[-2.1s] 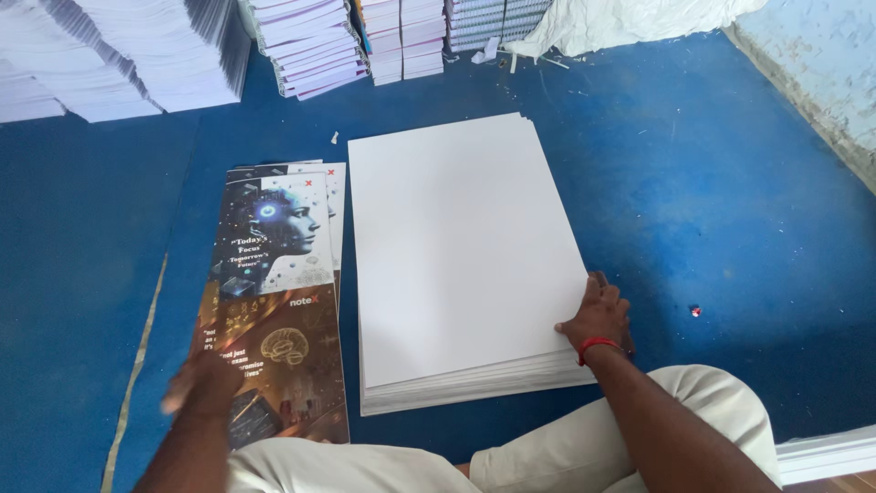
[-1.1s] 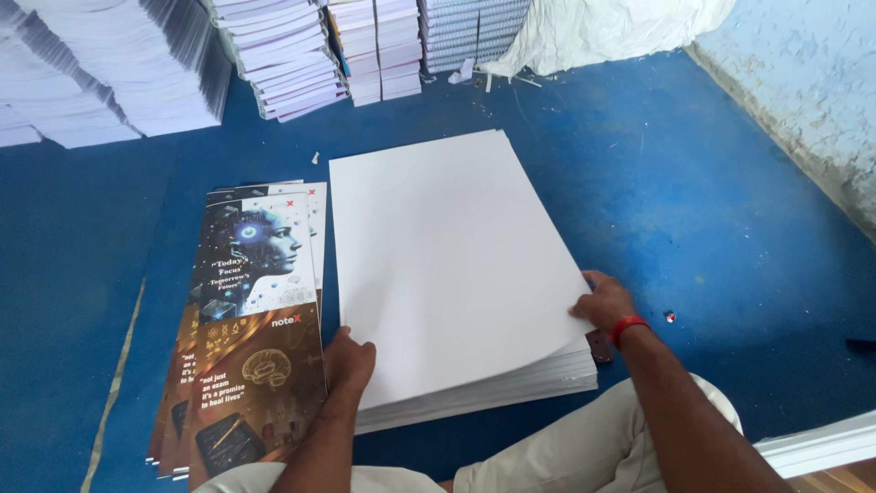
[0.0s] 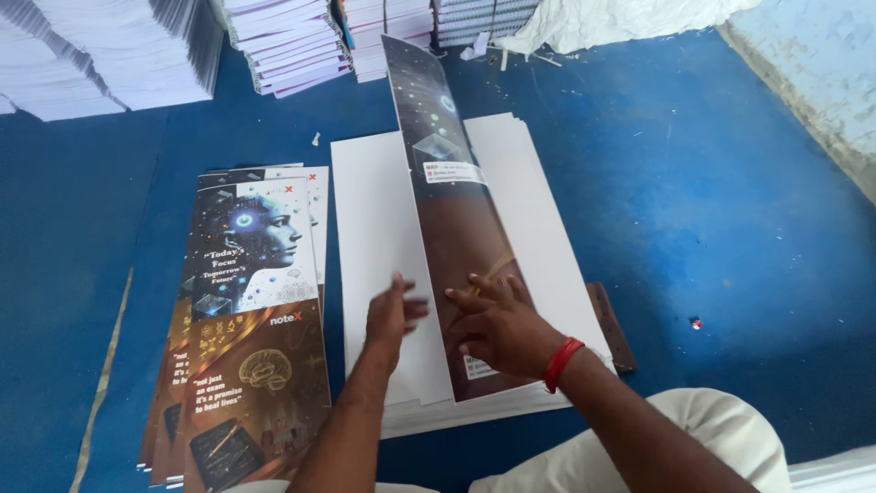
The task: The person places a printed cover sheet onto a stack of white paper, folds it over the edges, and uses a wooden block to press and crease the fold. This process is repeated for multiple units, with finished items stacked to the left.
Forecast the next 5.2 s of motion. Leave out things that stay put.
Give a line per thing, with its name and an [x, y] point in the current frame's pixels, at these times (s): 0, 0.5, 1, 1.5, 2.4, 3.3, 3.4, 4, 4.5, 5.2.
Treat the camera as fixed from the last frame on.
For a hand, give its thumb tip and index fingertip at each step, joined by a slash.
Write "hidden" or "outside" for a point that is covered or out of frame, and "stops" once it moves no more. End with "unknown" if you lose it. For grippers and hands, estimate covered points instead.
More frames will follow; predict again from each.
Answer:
printed cover sheet with white reverse: [463, 226] [452, 215] [452, 234] [450, 227] [445, 245] stops
left hand: [397, 274]/[417, 286] [419, 270]/[416, 275] [409, 281]/[404, 284] [430, 395]/[405, 377] [407, 366]/[380, 357] [413, 404]/[390, 384] [416, 401]/[390, 385] [412, 403]/[408, 398] [403, 403]/[403, 408] [405, 372]/[402, 379]
right hand: [462, 355]/[453, 347] [451, 242]/[456, 215] [422, 225]/[436, 170] [421, 232]/[435, 177] [413, 241]/[430, 188] [409, 242]/[429, 195] stops

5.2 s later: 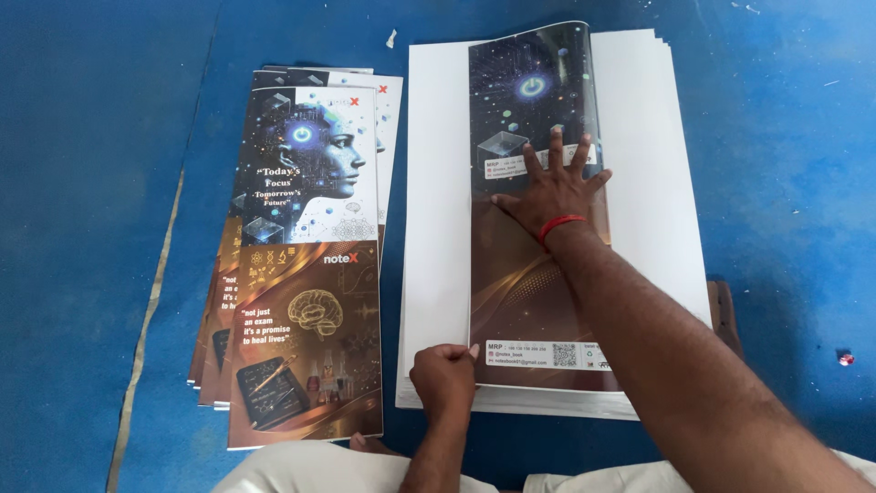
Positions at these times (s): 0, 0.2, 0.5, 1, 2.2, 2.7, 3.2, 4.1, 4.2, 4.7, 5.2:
dark brown wooden block: [723, 316] [723, 316] [723, 316] [723, 316] [723, 316] [723, 316] [723, 316] [734, 336] [735, 335] [608, 155] [606, 157]
left hand: [474, 349]/[469, 354] [473, 348]/[470, 355] [475, 350]/[470, 355] [475, 351]/[465, 354] [463, 383]/[464, 385] [463, 360]/[454, 352] [524, 201]/[502, 173] [517, 215]/[513, 186] stops
right hand: [494, 203]/[527, 147] [493, 203]/[527, 147] [493, 203]/[525, 147] [493, 203]/[525, 148] [497, 203]/[529, 147] [497, 201]/[529, 146] [509, 189]/[533, 141] [713, 312]/[740, 320] [719, 303]/[742, 306] [601, 181]/[597, 162] [579, 195]/[570, 171]

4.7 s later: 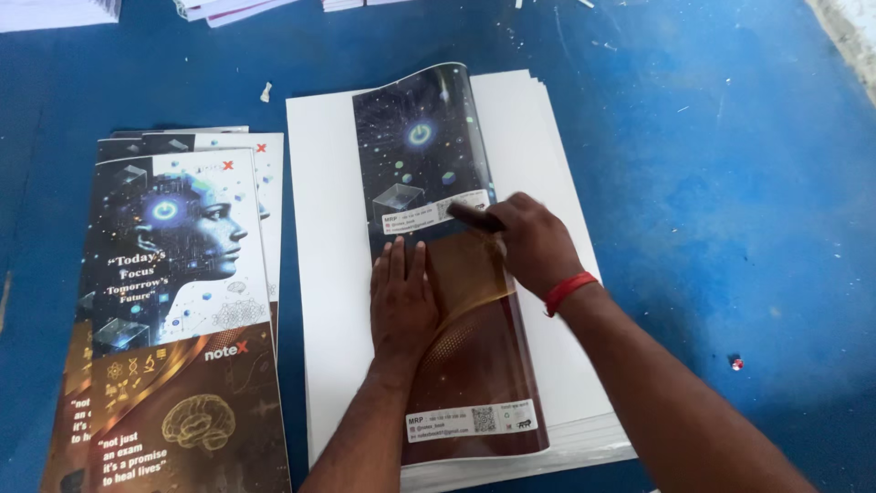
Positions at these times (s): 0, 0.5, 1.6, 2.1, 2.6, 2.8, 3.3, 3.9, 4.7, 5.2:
dark brown wooden block: [490, 223] [489, 227] [496, 231] [506, 271] [512, 301] [516, 312] [524, 352] [542, 428] [521, 435] [510, 310]
left hand: [425, 275]/[419, 244] [426, 271]/[418, 242] [434, 270]/[427, 238] [434, 272]/[429, 241] [434, 274]/[428, 243] [435, 275]/[429, 244] [435, 276]/[430, 246] [438, 274]/[434, 245] [430, 295]/[428, 263] [428, 296]/[426, 262]
right hand: [498, 230]/[491, 211] [479, 246]/[467, 222] [477, 252]/[476, 233] [499, 282]/[488, 261] [502, 316]/[495, 294] [505, 328]/[498, 305] [514, 366]/[505, 341] [535, 442]/[524, 416] [521, 443]/[511, 415] [508, 310]/[506, 298]

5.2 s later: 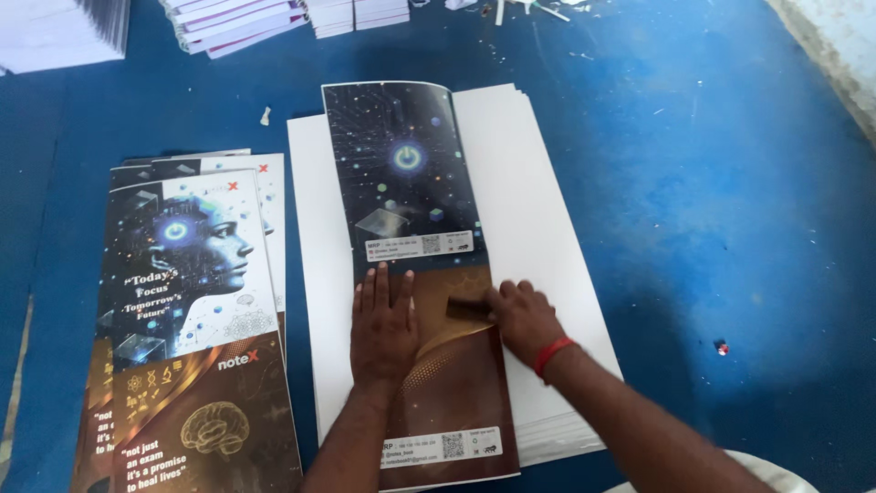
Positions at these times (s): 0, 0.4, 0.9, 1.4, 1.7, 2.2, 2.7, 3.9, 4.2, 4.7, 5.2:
printed cover sheet with white reverse: [422, 274] [417, 271] [414, 268] [416, 264] [413, 261] [414, 257] [414, 249] [420, 264] [420, 280] [431, 299] [383, 245]
dark brown wooden block: [493, 312] [487, 259] [474, 227] [469, 195] [464, 179] [459, 154] [455, 127] [557, 201] [596, 270] [619, 304] [619, 304]
left hand: [411, 304]/[408, 270] [409, 304]/[403, 269] [405, 308]/[401, 271] [405, 307]/[401, 271] [405, 307]/[399, 270] [404, 304]/[399, 268] [403, 301]/[398, 264] [404, 297]/[401, 265] [442, 308]/[418, 274] [507, 365]/[456, 315] [383, 285]/[379, 276]
right hand: [492, 312]/[489, 300] [490, 267]/[493, 255] [480, 229]/[482, 221] [471, 197]/[476, 192] [465, 182]/[470, 178] [462, 157]/[467, 153] [459, 131]/[466, 123] [551, 204]/[567, 207] [588, 270]/[615, 263] [547, 344]/[597, 317] [555, 354]/[603, 330]

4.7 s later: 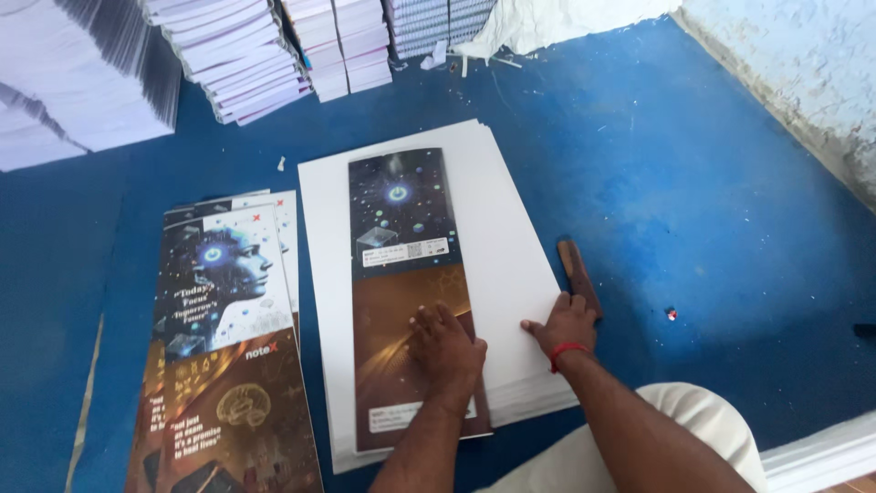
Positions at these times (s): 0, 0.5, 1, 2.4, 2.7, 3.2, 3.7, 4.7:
printed cover sheet with white reverse: [409, 281] [371, 239] [235, 307] [230, 322] stops
printed cover sheet with white reverse: [493, 267] [493, 267] [493, 267] [493, 267] [412, 274] [429, 286] [420, 265] [408, 231]
left hand: [483, 342]/[436, 302] [376, 286]/[373, 279] [191, 374]/[157, 377] [367, 366]/[294, 349] [363, 367]/[312, 368] [339, 356]/[316, 359] [374, 349]/[349, 328] [372, 268]/[369, 278]
right hand: [520, 325]/[563, 301] [527, 334]/[569, 311] [519, 346]/[567, 319] [524, 330]/[562, 313] [528, 330]/[554, 324] [549, 336]/[565, 308] [491, 298]/[469, 261] [376, 236]/[381, 171]

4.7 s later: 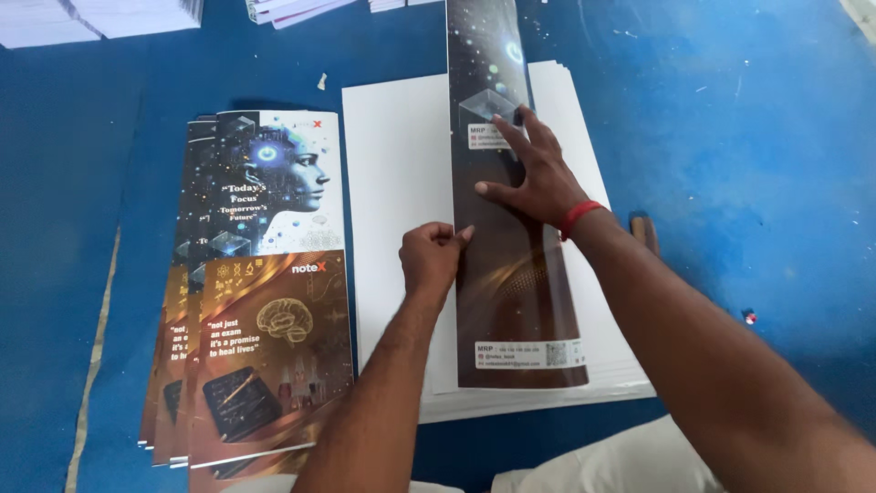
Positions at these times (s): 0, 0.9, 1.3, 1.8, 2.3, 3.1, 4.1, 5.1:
printed cover sheet with white reverse: [506, 192] [502, 211] stops
left hand: [472, 228]/[464, 239] [431, 270]/[418, 255] [455, 282]/[438, 275] [439, 290]/[433, 288] [452, 394]/[444, 379] [449, 392]/[447, 391] [444, 341]/[440, 350] [452, 348]/[439, 355]
right hand: [480, 192]/[497, 116] [465, 220]/[481, 147] [470, 223]/[487, 155] [458, 222]/[477, 151] [457, 221]/[477, 156] stops

